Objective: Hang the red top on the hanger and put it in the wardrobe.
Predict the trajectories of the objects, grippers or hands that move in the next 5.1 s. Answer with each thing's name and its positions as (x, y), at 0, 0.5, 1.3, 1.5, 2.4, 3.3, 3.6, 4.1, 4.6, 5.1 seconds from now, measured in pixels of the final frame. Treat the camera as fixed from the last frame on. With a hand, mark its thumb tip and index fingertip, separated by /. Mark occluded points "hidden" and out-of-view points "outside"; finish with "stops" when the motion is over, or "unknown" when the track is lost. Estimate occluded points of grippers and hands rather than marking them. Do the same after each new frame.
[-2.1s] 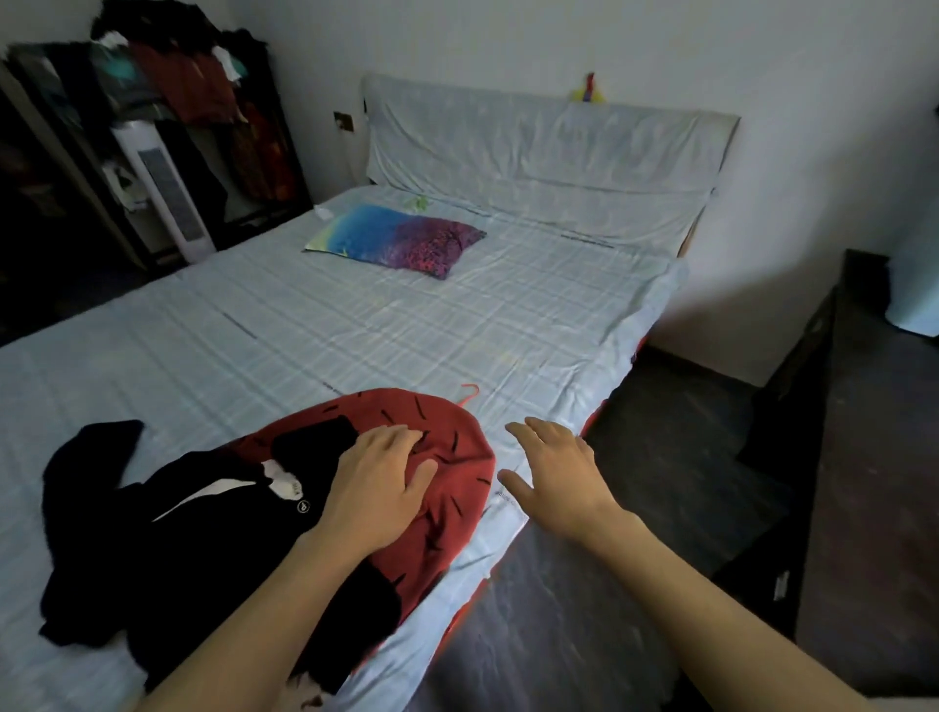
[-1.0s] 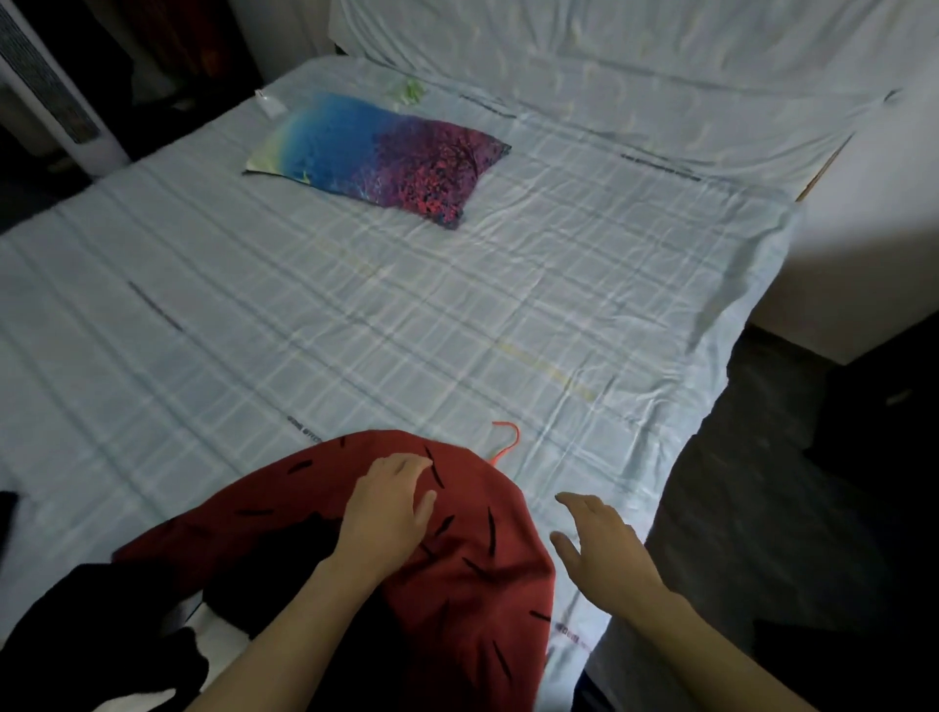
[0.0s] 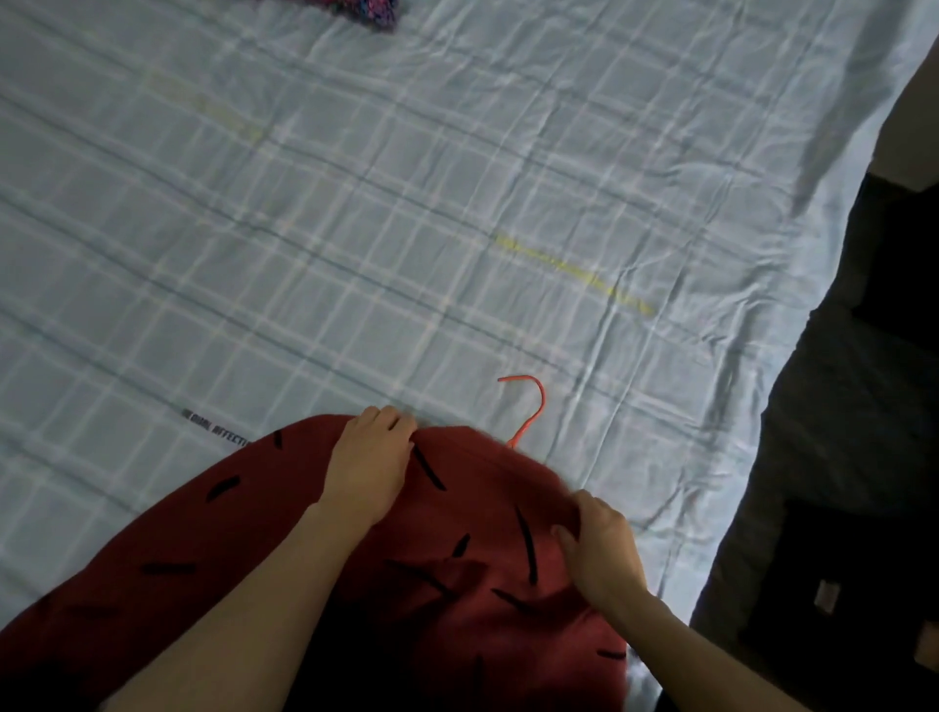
left hand: (405, 450)/(406, 436) (350, 419)/(355, 415) unknown
right hand: (556, 533)/(566, 517) (547, 495)/(560, 501) unknown

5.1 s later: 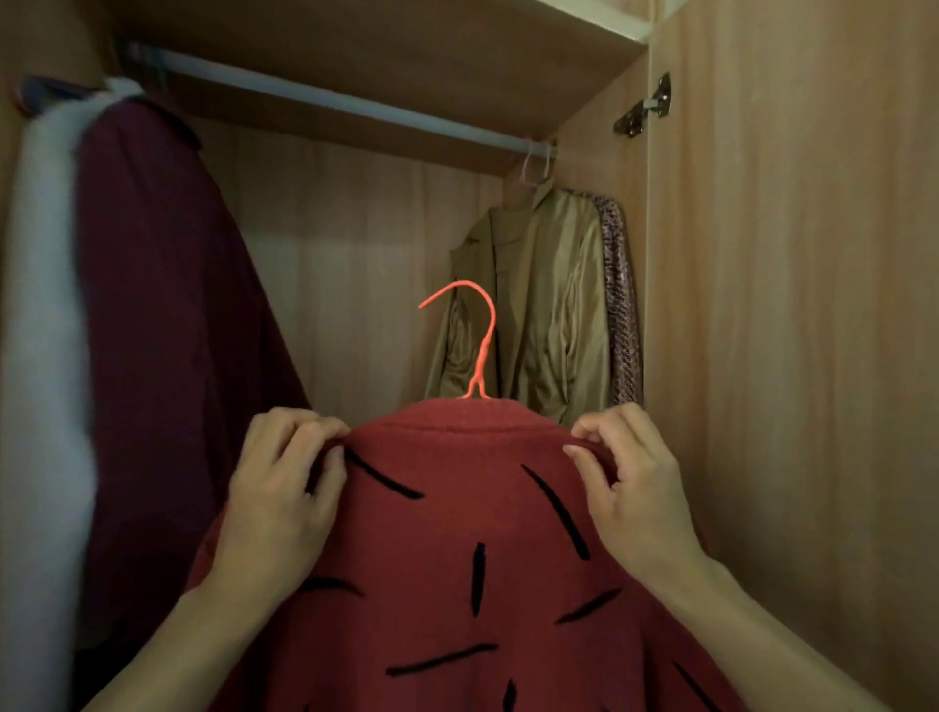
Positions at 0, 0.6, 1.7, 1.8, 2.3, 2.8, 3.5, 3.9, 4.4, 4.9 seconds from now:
red patterned top on a hanger: (469, 573) (502, 361) (427, 266) (430, 257) (447, 241) (461, 271) (485, 301) (483, 309) (472, 335) (472, 335)
left hand: (329, 444)/(336, 431) (395, 276)/(397, 265) (388, 184)/(396, 176) (392, 179)/(400, 170) (408, 171)/(419, 161) (436, 210)/(439, 204) (509, 239)/(499, 216) (511, 254)/(507, 234) (514, 321)/(512, 297) (489, 368)/(486, 351)
right hand: (574, 446)/(573, 439) (560, 289)/(561, 284) (504, 185)/(500, 181) (503, 178)/(502, 175) (508, 171)/(504, 170) (522, 193)/(515, 183) (532, 262)/(539, 214) (533, 273)/(542, 224) (555, 342)/(570, 301) (554, 377)/(570, 338)

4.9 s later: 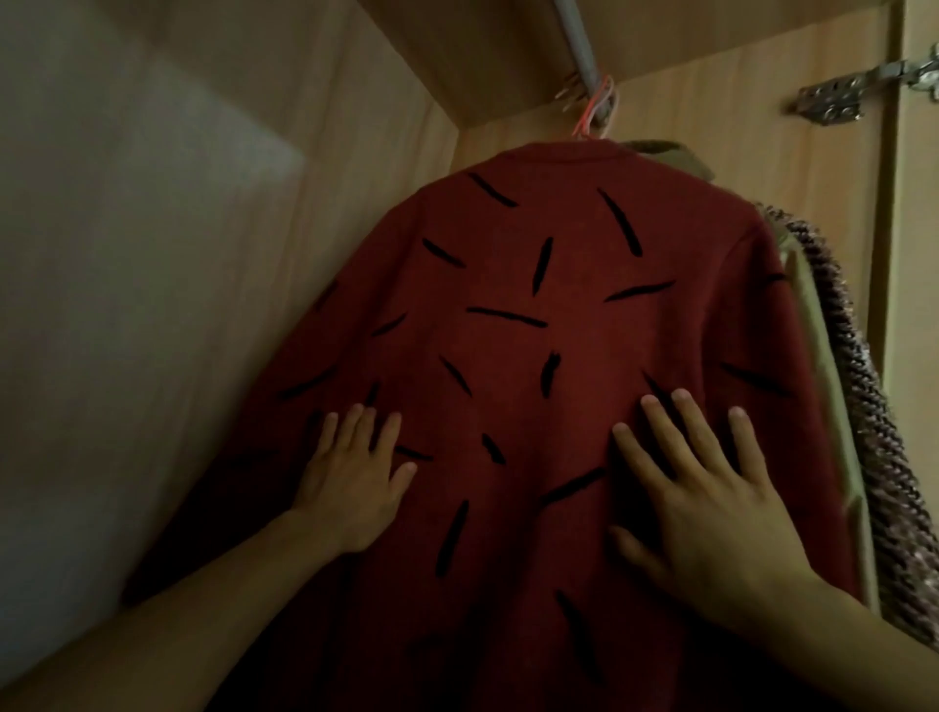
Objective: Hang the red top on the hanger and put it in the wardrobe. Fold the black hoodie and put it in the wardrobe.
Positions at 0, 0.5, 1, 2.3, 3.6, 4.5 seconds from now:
left hand: (413, 462)/(392, 414) (504, 434)/(468, 370) outside unknown
right hand: (617, 533)/(634, 443) (661, 562)/(665, 456) outside unknown

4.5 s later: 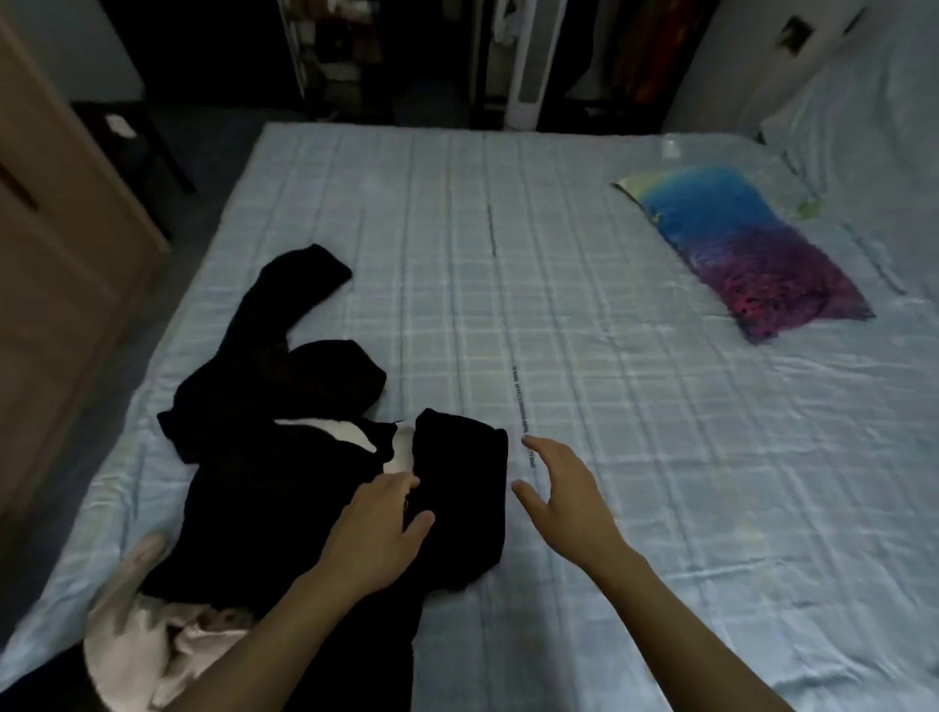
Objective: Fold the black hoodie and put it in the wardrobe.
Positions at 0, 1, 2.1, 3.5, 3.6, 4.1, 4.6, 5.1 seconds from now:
black hoodie with white print: (330, 506) (359, 528) (906, 625) (573, 444) (547, 451) (519, 487) (492, 494) (515, 463)
left hand: (435, 512)/(421, 483) (438, 566)/(438, 540) outside (470, 358)/(478, 365) (433, 368)/(432, 370) (433, 430)/(413, 418) (401, 452)/(386, 428) (403, 403)/(397, 404)
right hand: (515, 482)/(521, 439) (498, 445)/(505, 445) outside (674, 235)/(670, 230) (615, 271)/(610, 257) (566, 378)/(562, 376) (506, 425)/(504, 419) (554, 371)/(554, 371)

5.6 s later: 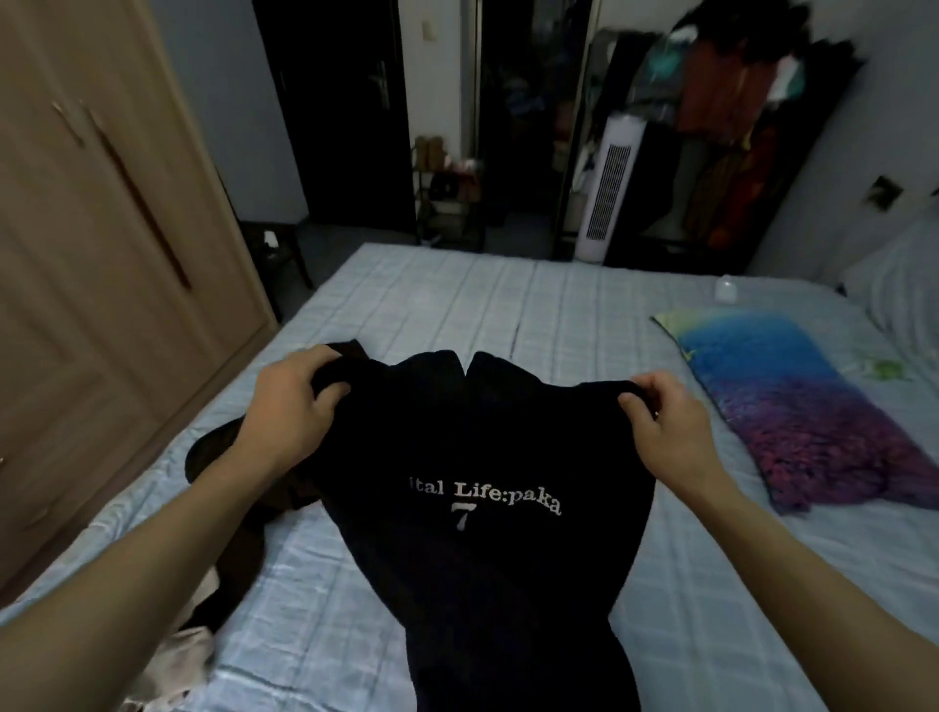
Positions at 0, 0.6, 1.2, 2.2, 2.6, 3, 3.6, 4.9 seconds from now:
black hoodie with white print: (491, 521) (772, 648) outside outside outside outside outside outside
left hand: (338, 385)/(345, 370) (200, 129)/outside unknown

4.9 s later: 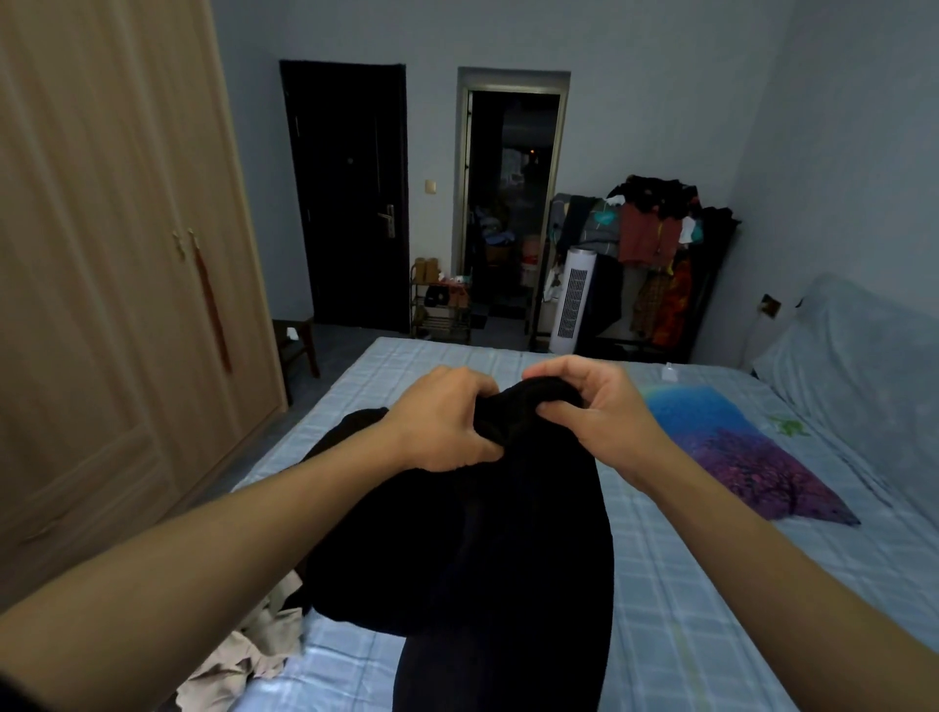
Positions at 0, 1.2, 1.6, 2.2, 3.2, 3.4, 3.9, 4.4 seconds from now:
black hoodie with white print: (491, 551) (480, 498) (505, 531) (541, 439) (525, 604) (525, 626) stops
left hand: (498, 448)/(494, 426) (415, 371)/(414, 354) (443, 401)/(448, 386) (516, 325)/(515, 315) (442, 650)/(472, 629) outside/(467, 690) (489, 635)/(485, 620) (570, 573)/(567, 552)
right hand: (539, 407)/(526, 378) (617, 461)/(622, 453) (646, 445)/(652, 441) (626, 354)/(633, 350) (607, 688)/(599, 659) outside/(593, 696) (574, 660)/(578, 640) (589, 587)/(604, 562)

